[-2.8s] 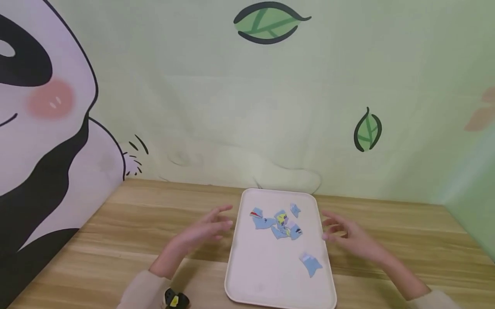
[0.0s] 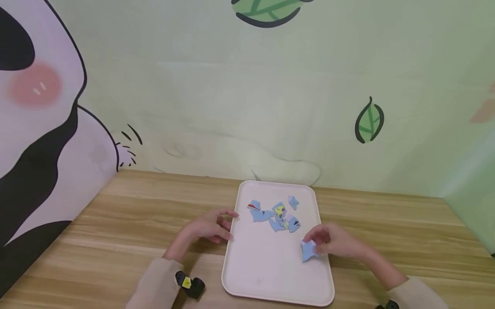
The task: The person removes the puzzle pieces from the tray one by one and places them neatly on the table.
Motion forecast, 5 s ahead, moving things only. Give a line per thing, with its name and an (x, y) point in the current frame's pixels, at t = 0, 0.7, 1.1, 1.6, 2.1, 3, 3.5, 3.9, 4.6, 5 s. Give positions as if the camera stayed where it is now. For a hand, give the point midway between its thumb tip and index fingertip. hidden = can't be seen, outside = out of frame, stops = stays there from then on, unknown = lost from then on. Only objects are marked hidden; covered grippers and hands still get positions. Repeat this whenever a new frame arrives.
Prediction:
light blue puzzle piece with a pale pink edge: (309, 250) (322, 224) (327, 212) (332, 203) (332, 203) (332, 204) (331, 205) (332, 205) hidden hidden
right hand: (302, 239) (313, 215) (319, 205) (324, 197) (325, 197) (325, 200) (325, 199) (325, 197) (306, 202) (296, 206)

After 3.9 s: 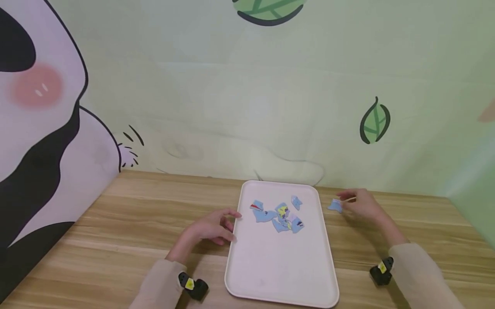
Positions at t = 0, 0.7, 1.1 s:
right hand: (329, 197) (310, 202) (299, 207)

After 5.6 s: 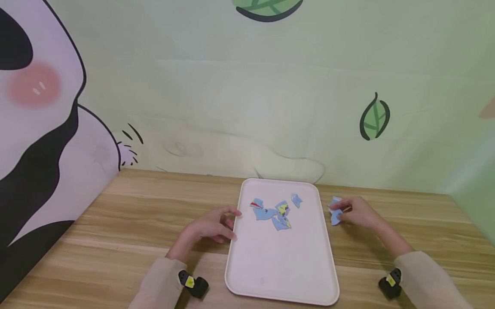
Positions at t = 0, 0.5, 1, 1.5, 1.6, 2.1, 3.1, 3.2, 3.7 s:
right hand: (324, 209) (325, 211) (326, 213) (325, 214) (325, 214) (327, 215) (311, 201) (307, 200) unknown

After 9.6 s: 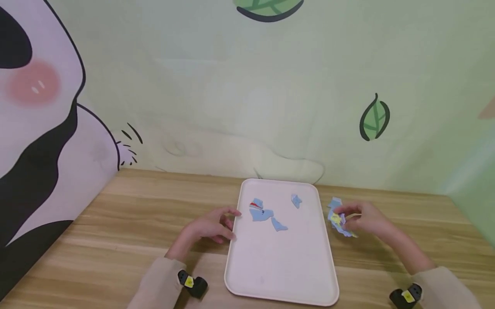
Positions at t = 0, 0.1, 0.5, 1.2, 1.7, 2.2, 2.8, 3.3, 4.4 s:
long blue puzzle piece with a yellow pattern: (338, 223) (340, 226) (344, 233) (345, 242) stops
right hand: (328, 214) (330, 216) (332, 222) (333, 231) (332, 235) (332, 236) (332, 238) (333, 237) (315, 215)

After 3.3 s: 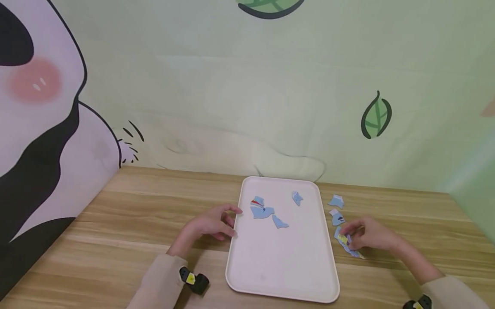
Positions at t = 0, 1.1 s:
right hand: (334, 235) (316, 212)

